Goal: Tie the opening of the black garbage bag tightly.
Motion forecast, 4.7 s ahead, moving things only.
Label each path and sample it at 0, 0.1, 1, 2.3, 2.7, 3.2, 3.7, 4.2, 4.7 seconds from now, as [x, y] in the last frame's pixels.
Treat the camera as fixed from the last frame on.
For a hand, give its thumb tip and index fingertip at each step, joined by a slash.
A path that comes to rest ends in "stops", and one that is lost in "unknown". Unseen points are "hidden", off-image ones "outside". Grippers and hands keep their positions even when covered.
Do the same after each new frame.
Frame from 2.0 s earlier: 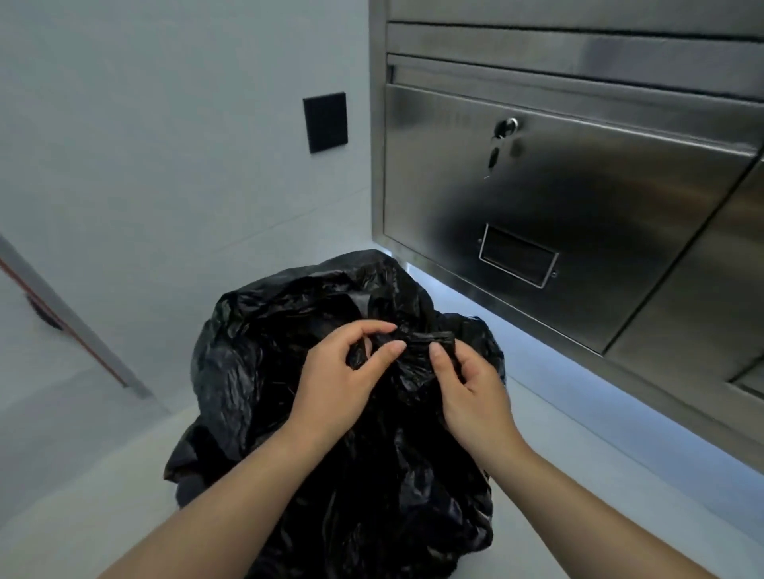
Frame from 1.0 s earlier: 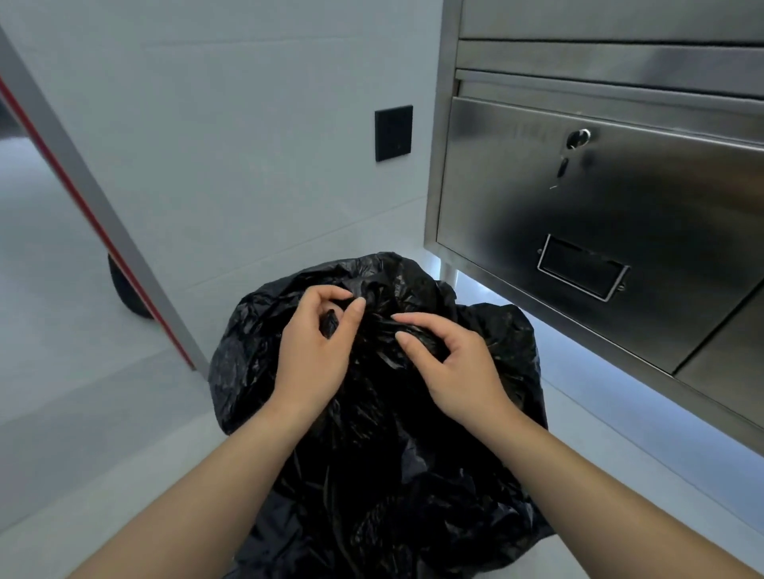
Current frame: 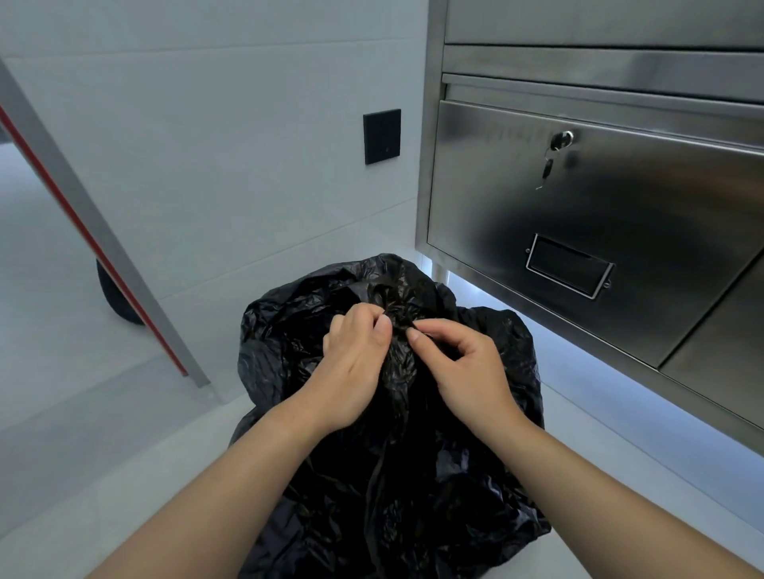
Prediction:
black garbage bag: [388, 430] [389, 431] [393, 433] [394, 441] [398, 422] [395, 421] [394, 418] [399, 416] [402, 406]
left hand: [387, 318]/[399, 326] [388, 317]/[385, 333] [429, 363]/[381, 340] [438, 379]/[398, 322] [393, 340]/[394, 340] [405, 350]/[414, 327] [402, 343]/[410, 340] [398, 338]/[401, 338] [369, 293]/[386, 273]
right hand: [407, 332]/[404, 328] [421, 323]/[414, 322] [437, 310]/[432, 327] [413, 323]/[430, 340] [420, 320]/[419, 309] [412, 343]/[414, 344] [420, 323]/[424, 313] [426, 341]/[428, 328] [469, 301]/[449, 291]

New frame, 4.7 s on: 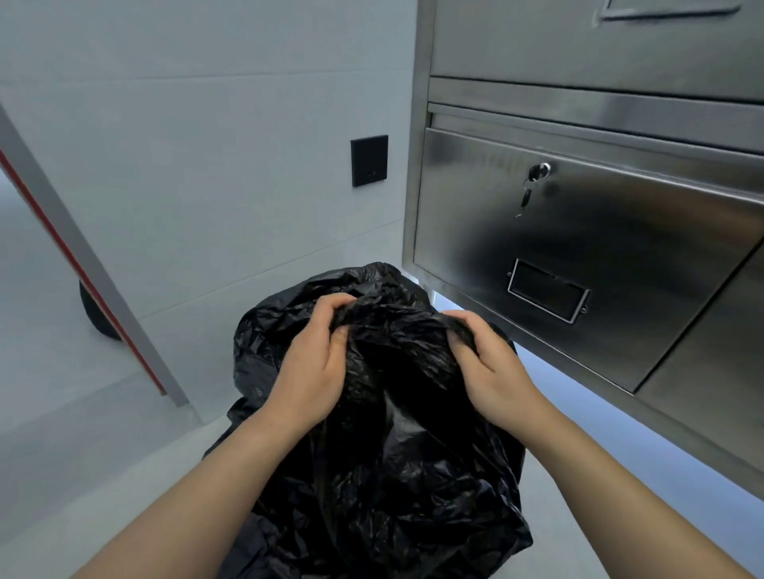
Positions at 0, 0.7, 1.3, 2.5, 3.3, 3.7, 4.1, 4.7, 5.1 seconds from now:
black garbage bag: [376, 436] [529, 418] [453, 424] [435, 428] [426, 430] [418, 421] [420, 422] stops
left hand: [347, 321]/[363, 303] [584, 262]/[598, 223] [471, 310]/[489, 285] [435, 320]/[455, 296] [424, 320]/[445, 301] [406, 317]/[420, 291] [411, 326]/[426, 310] [430, 336]/[428, 317] [436, 332]/[437, 316]
right hand: [444, 330]/[425, 320] [743, 274]/[742, 276] [500, 321]/[484, 302] [508, 305]/[508, 318] [434, 397]/[450, 290] [466, 345]/[453, 268] [443, 352]/[430, 306] [448, 374]/[441, 319] [438, 343]/[438, 328]

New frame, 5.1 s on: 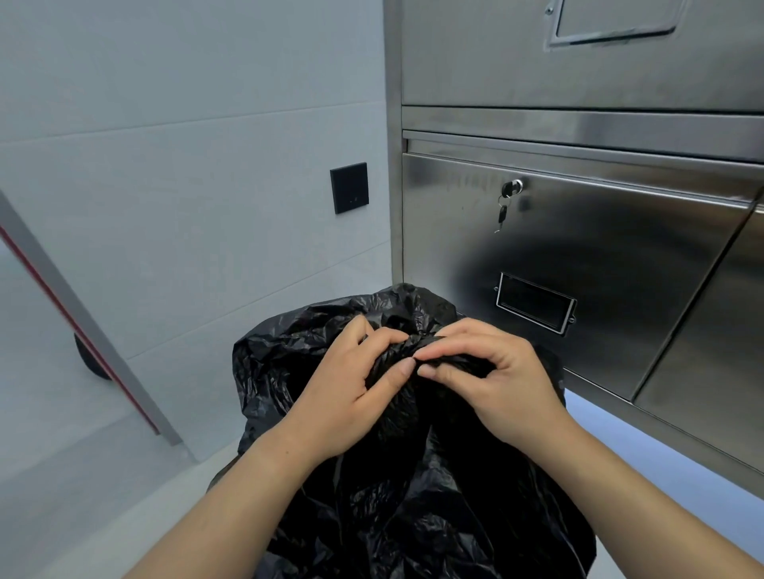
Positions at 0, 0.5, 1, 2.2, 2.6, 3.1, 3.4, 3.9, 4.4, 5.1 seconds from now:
black garbage bag: [406, 448] [416, 447] [414, 439] [415, 476] [419, 469] [427, 482] [423, 491] [421, 493] [429, 495] [442, 499]
left hand: [412, 356]/[415, 339] [410, 343]/[402, 327] [372, 338]/[374, 322] [395, 359]/[414, 351] [345, 336]/[360, 331] [425, 364]/[442, 374] [428, 378]/[444, 382] [436, 385]/[450, 385] [399, 384]/[406, 388] [443, 372]/[455, 371]
right hand: [414, 367]/[413, 352] [453, 335]/[458, 342] [510, 312]/[507, 315] [469, 358]/[472, 358] [547, 329]/[544, 331] [496, 351]/[490, 356] [499, 362]/[490, 370] [473, 382]/[462, 365] [525, 378]/[518, 356] [490, 378]/[494, 385]

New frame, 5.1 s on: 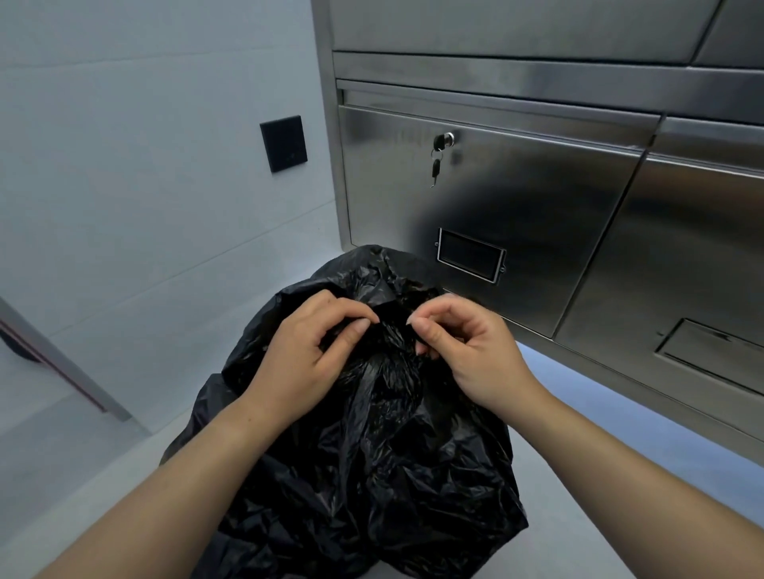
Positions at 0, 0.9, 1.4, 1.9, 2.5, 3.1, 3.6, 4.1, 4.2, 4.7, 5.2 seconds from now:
black garbage bag: [364, 430] [362, 436] [362, 430] [361, 434] [363, 436] [358, 431] [356, 426] [326, 431] [324, 436] stops
left hand: [366, 319]/[377, 318] [306, 317]/[318, 327] [345, 298]/[371, 282] [366, 335]/[385, 329] [383, 343]/[379, 322] [368, 323]/[369, 312] [375, 334]/[375, 322] [343, 380]/[333, 343] [350, 396]/[334, 337] [343, 359]/[342, 329] [339, 360]/[335, 330]
right hand: [408, 322]/[410, 327] [460, 309]/[460, 316] [423, 303]/[412, 302] [417, 316]/[413, 307] [390, 336]/[388, 317] [434, 398]/[402, 310] [385, 419]/[383, 285] [340, 381]/[342, 329] [342, 368]/[343, 319] [356, 365]/[345, 324] [347, 383]/[340, 325]

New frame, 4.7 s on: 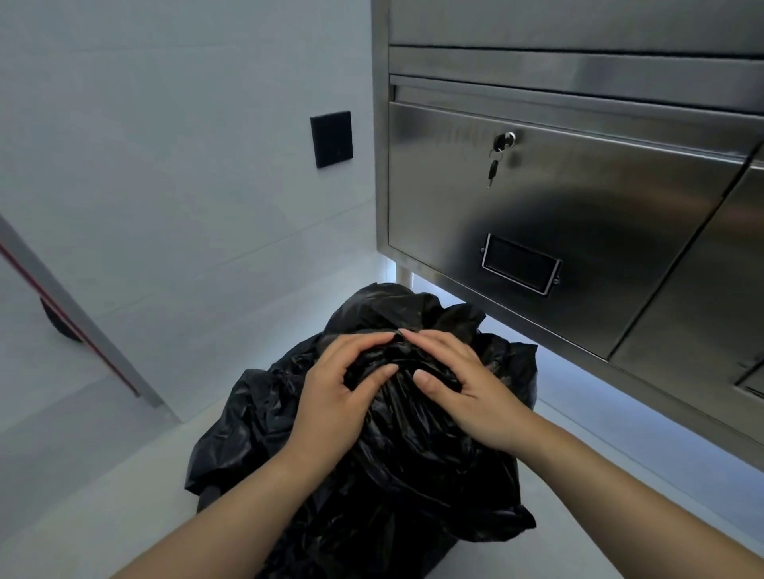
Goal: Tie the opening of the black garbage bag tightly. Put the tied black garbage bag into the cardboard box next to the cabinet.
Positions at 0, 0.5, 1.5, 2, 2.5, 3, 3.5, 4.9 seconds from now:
right hand: [412, 375]/[399, 329] [397, 393]/[393, 329] unknown

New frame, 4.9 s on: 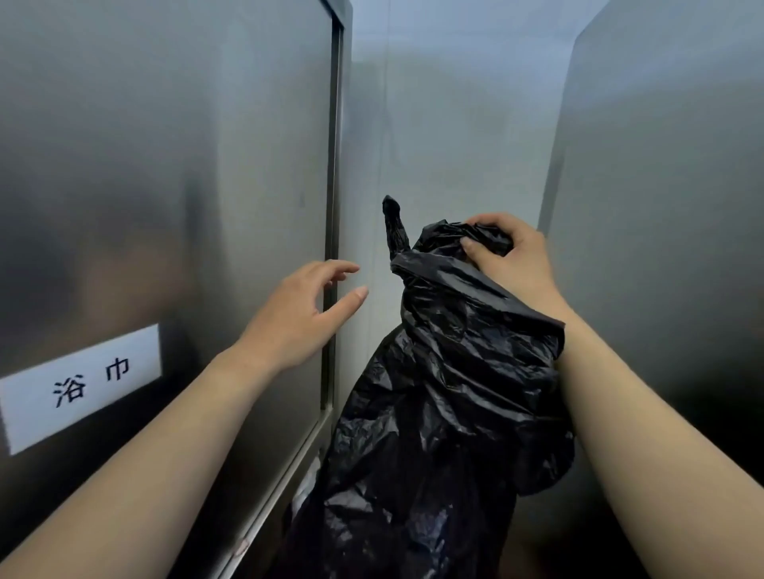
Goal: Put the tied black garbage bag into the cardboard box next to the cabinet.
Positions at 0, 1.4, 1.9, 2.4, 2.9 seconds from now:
black garbage bag: [436, 412] [459, 343] [427, 431] [393, 493] [392, 524]
left hand: [365, 289]/[364, 269] [405, 269]/[406, 263] [383, 387]/[387, 379] [383, 413]/[376, 399] [386, 488]/[379, 467]
right hand: [463, 239]/[463, 227] [512, 207]/[509, 196] [468, 322]/[464, 312] [422, 420]/[421, 408] [403, 511]/[408, 478]

